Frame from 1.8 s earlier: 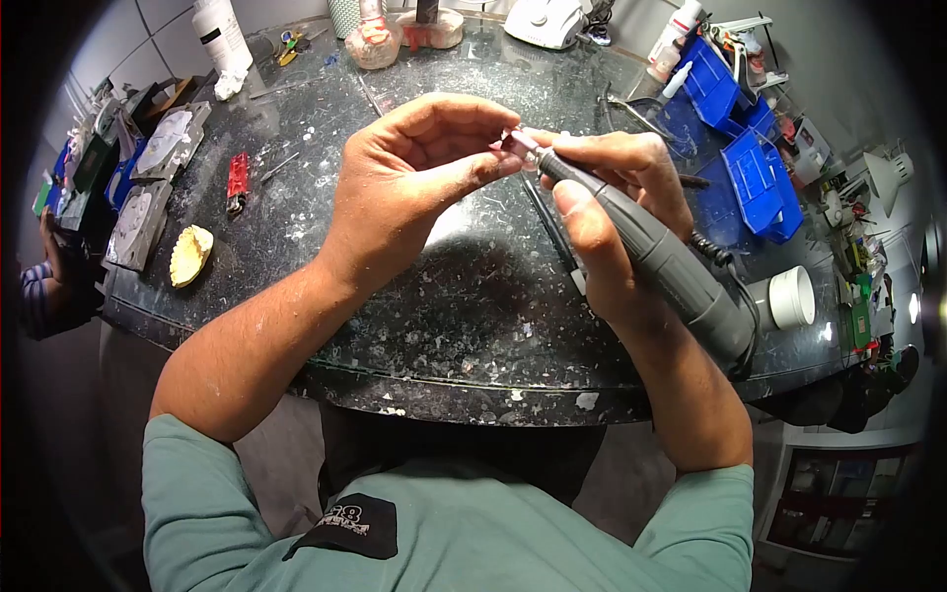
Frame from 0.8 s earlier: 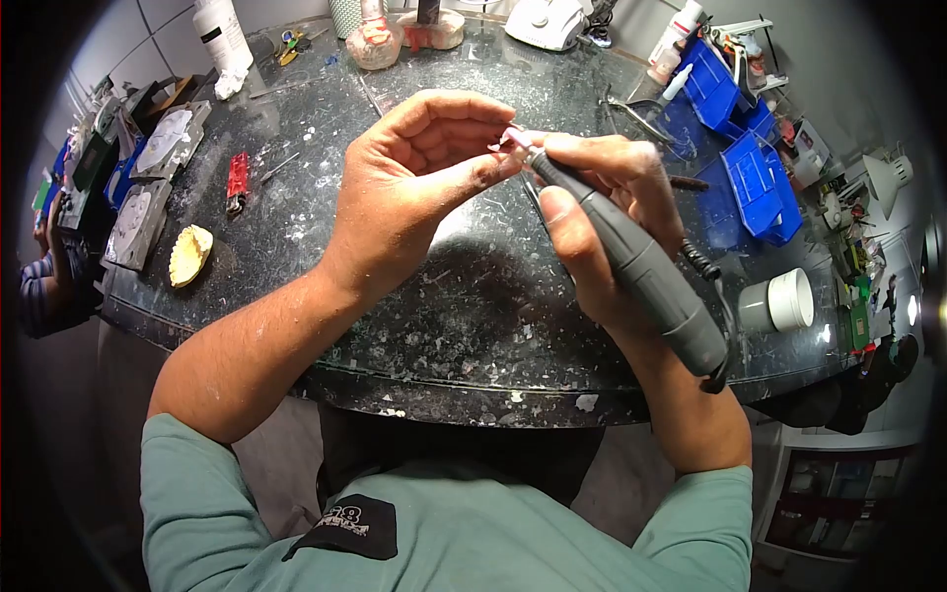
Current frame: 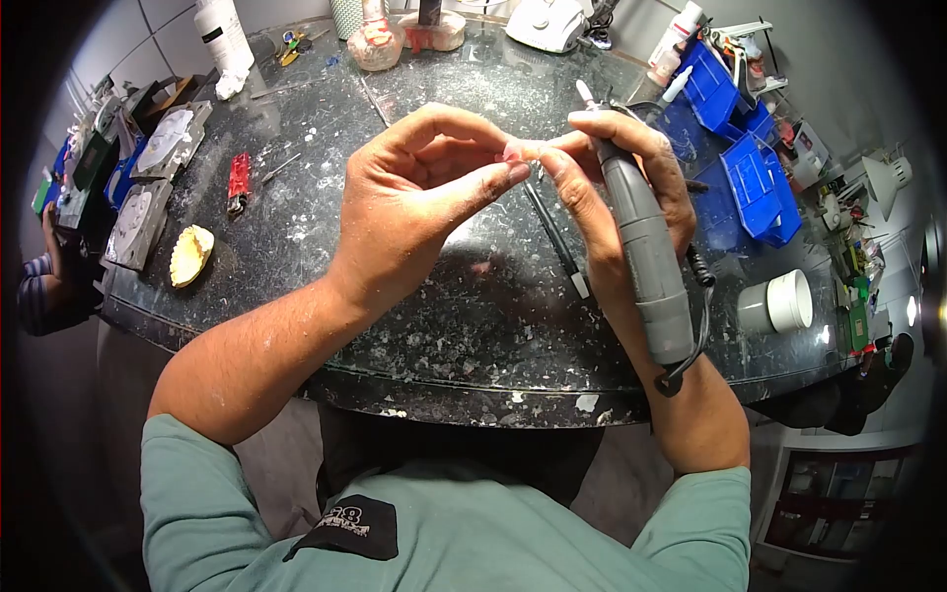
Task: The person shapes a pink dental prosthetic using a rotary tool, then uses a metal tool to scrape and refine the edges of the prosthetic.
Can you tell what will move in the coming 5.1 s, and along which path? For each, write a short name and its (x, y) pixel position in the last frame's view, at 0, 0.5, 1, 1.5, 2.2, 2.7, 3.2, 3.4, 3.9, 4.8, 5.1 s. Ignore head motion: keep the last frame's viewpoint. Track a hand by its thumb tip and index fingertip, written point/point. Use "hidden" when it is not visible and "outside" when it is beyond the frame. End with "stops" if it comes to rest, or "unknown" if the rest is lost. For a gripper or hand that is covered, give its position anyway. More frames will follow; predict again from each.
gray rotary tool: (644, 244) (625, 262) (638, 251) (653, 245) (670, 257) (649, 263) (680, 225) (675, 224) (664, 224) stops
pink dental prosthetic: (519, 152) (509, 139) (523, 145) (538, 150) (513, 135) (518, 138) (507, 126) stops
left hand: (517, 177)/(506, 146) (507, 167)/(491, 145) (519, 187)/(510, 166) (519, 182)/(510, 118) (505, 157)/(507, 120) (503, 165)/(514, 120) (501, 150)/(517, 102) (505, 156)/(527, 104) (501, 157)/(534, 108) (503, 151)/(517, 117) (501, 150)/(508, 123)
right hand: (558, 165)/(581, 119) (546, 194)/(560, 148) (540, 191)/(588, 126) (568, 164)/(591, 119) (575, 182)/(581, 127) (561, 202)/(563, 158) (600, 167)/(586, 139) (593, 167)/(578, 142) (585, 174)/(573, 143) stops

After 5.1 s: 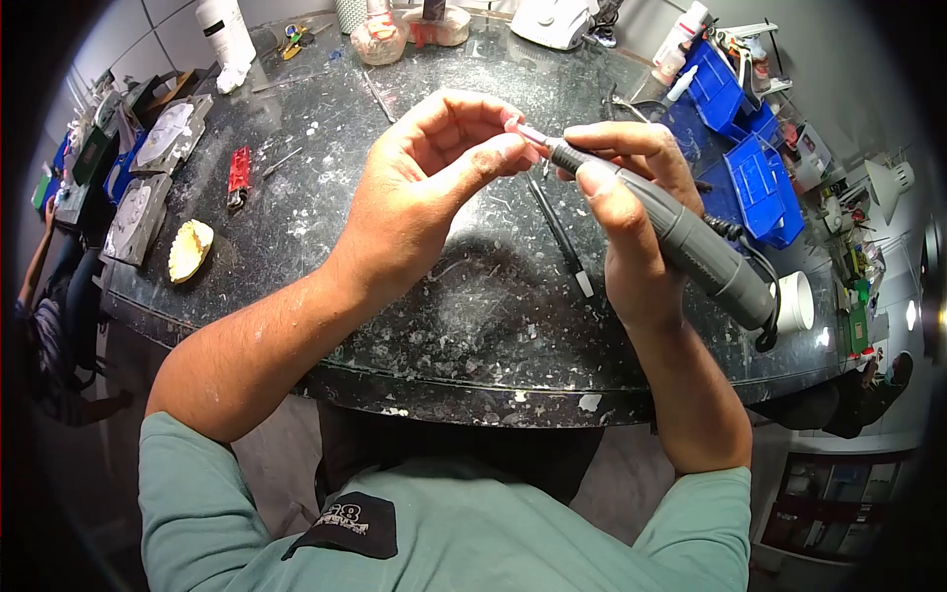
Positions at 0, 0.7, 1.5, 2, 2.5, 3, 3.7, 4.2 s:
gray rotary tool: (670, 231) (669, 233) (661, 233) (663, 240) (666, 237) (667, 232) (666, 253) (615, 271)
pink dental prosthetic: (516, 127) (522, 137) (521, 136) (520, 137) (519, 136) (522, 138) (540, 143) (524, 136)
left hand: (509, 146)/(516, 119) (518, 157)/(522, 112) (516, 154)/(525, 107) (517, 154)/(524, 107) (516, 151)/(527, 108) (517, 153)/(524, 116) (526, 171)/(523, 141) (513, 167)/(509, 140)
right hand: (587, 173)/(584, 140) (589, 177)/(586, 138) (580, 178)/(586, 134) (579, 184)/(583, 140) (576, 187)/(581, 139) (595, 171)/(601, 119) (574, 171)/(610, 105) (541, 211)/(562, 153)

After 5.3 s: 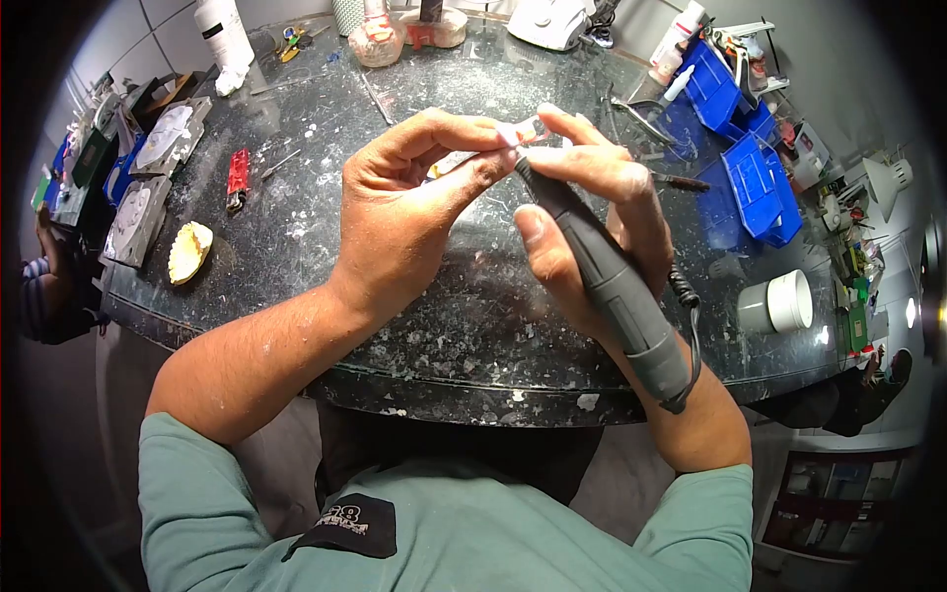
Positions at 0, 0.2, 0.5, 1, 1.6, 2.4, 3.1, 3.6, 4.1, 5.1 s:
gray rotary tool: (607, 277) (624, 266) (664, 233) (668, 228) (665, 243) (656, 257) (673, 241) (686, 217) (672, 235) (657, 234)
pink dental prosthetic: (519, 133) (522, 124) (547, 149) (544, 161) (499, 129) (499, 140) (491, 124) (500, 125) (509, 140) (503, 139)
left hand: (500, 165)/(501, 141) (502, 161)/(504, 137) (522, 182)/(529, 150) (529, 175)/(542, 152) (497, 153)/(507, 111) (504, 158)/(489, 129) (497, 149)/(498, 111) (496, 134)/(517, 115) (480, 133)/(523, 126) (485, 133)/(527, 133)
right hand: (534, 213)/(552, 156) (525, 212)/(568, 144) (570, 158)/(592, 114) (569, 161)/(583, 106) (579, 185)/(578, 138) (560, 193)/(562, 146) (596, 172)/(589, 133) (618, 161)/(583, 129) (597, 180)/(583, 135) (574, 199)/(557, 160)

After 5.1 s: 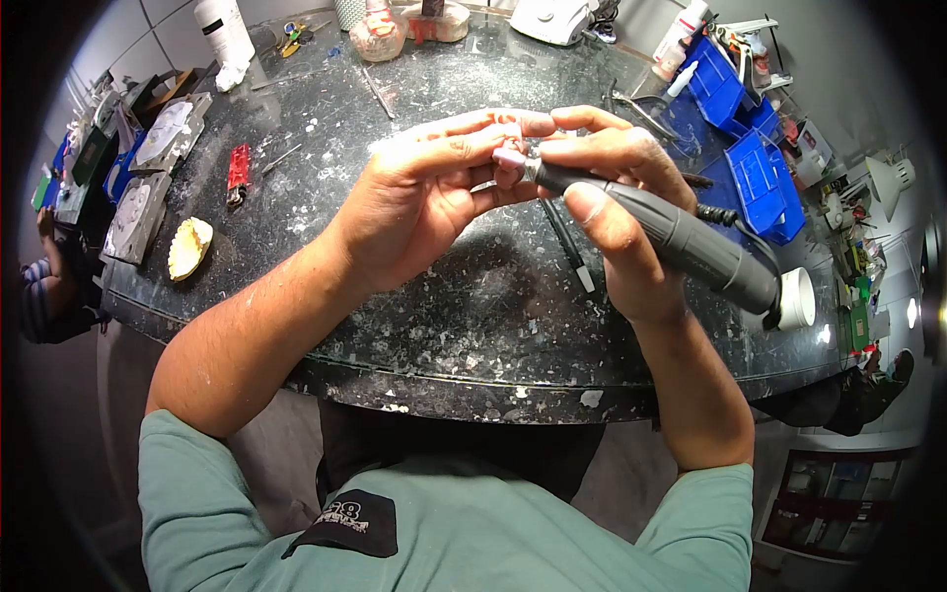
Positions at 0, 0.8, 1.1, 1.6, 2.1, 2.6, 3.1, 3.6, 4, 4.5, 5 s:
gray rotary tool: (663, 229) (665, 234) (678, 215) (706, 157) (625, 135) (620, 139) (613, 144) (603, 153) stops
pink dental prosthetic: (507, 132) (523, 127) (526, 135) (499, 108) (511, 104) (468, 99) outside (455, 45) (516, 107) (519, 108) (523, 115)
metal scalpel: (379, 92) (379, 92) (379, 92) (379, 92) (379, 92) (379, 92) (476, 79) (635, 88) (656, 188) (616, 214) (618, 213)
left hand: (489, 125)/(532, 126) (519, 158)/(533, 125) (510, 144)/(537, 129) (484, 121)/(503, 106) (508, 121)/(515, 100) (500, 143)/(484, 55) (382, 9)/outside (438, 58)/(444, 30) (498, 127)/(501, 80) (489, 127)/(517, 82) (501, 137)/(527, 96)
right hand: (580, 193)/(563, 153) (569, 167)/(580, 123) (577, 153)/(584, 119) (638, 98)/(620, 97) (615, 157)/(653, 194) (358, 74)/(367, 63) (296, 87)/(302, 74) (640, 70)/(614, 54) (604, 149)/(609, 129) (552, 181)/(569, 160) (553, 182)/(571, 161)

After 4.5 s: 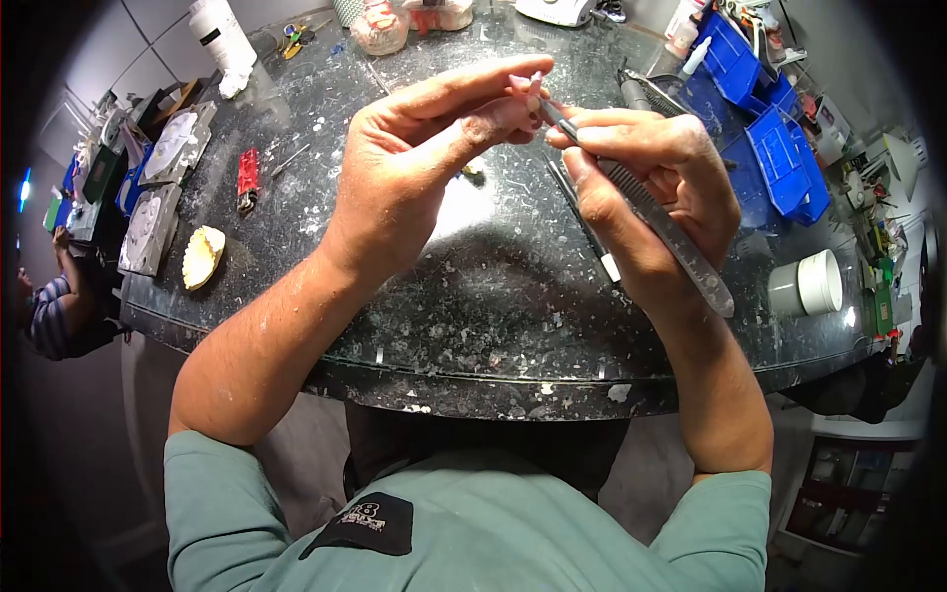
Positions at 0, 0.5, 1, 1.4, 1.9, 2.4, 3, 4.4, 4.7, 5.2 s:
pink dental prosthetic: (528, 90) (532, 98) (531, 97) (533, 99) (533, 94) (534, 98) (529, 96) (534, 102) (524, 109) (529, 108)
metal scalpel: (639, 200) (641, 198) (646, 193) (648, 192) (646, 193) (649, 192) (643, 198) (664, 187) (662, 184) (652, 203)
left hand: (497, 113)/(524, 63) (510, 122)/(536, 77) (508, 118)/(533, 73) (516, 120)/(534, 78) (514, 114)/(537, 78) (508, 120)/(532, 78) (509, 120)/(529, 71) (528, 128)/(534, 83) (523, 132)/(517, 85) (525, 118)/(538, 79)
right hand: (569, 167)/(585, 144) (570, 167)/(588, 145) (582, 164)/(590, 139) (585, 165)/(592, 142) (582, 163)/(596, 135) (587, 162)/(587, 138) (582, 165)/(590, 139) (606, 150)/(602, 141) (615, 144)/(618, 119) (591, 170)/(615, 138)

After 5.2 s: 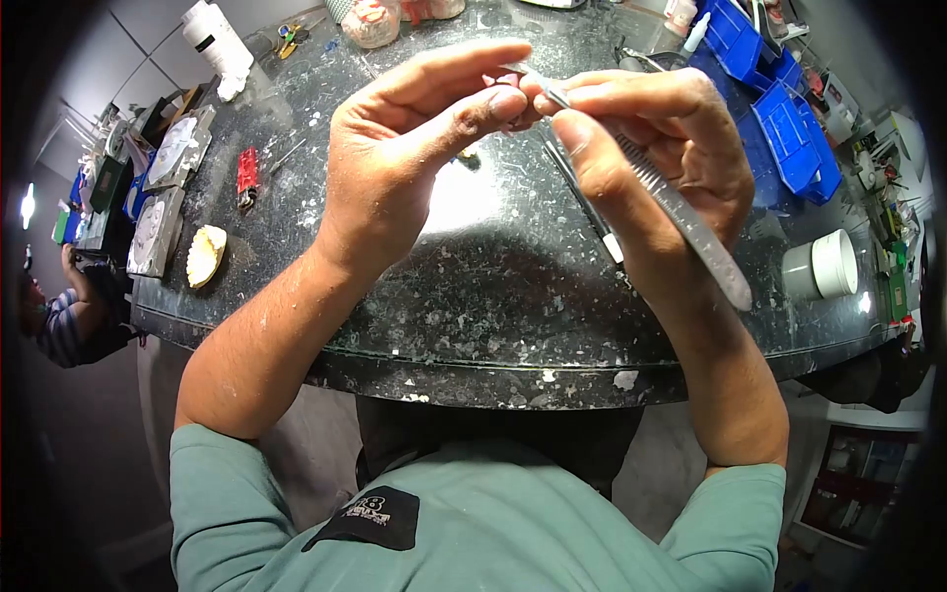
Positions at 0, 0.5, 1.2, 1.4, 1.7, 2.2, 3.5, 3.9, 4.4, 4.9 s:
left hand: (500, 90)/(515, 52) (506, 103)/(516, 50) (507, 111)/(509, 57) (507, 113)/(513, 63) (504, 111)/(510, 55) (501, 117)/(522, 57) (506, 123)/(515, 70) (515, 122)/(523, 75) (516, 116)/(515, 74) (508, 108)/(507, 76)
right hand: (573, 138)/(593, 101) (576, 130)/(589, 102) (580, 132)/(587, 107) (576, 128)/(583, 103) (578, 129)/(588, 103) (583, 129)/(588, 108) (565, 136)/(564, 106) (563, 138)/(562, 111) (562, 134)/(561, 114) (587, 117)/(587, 104)

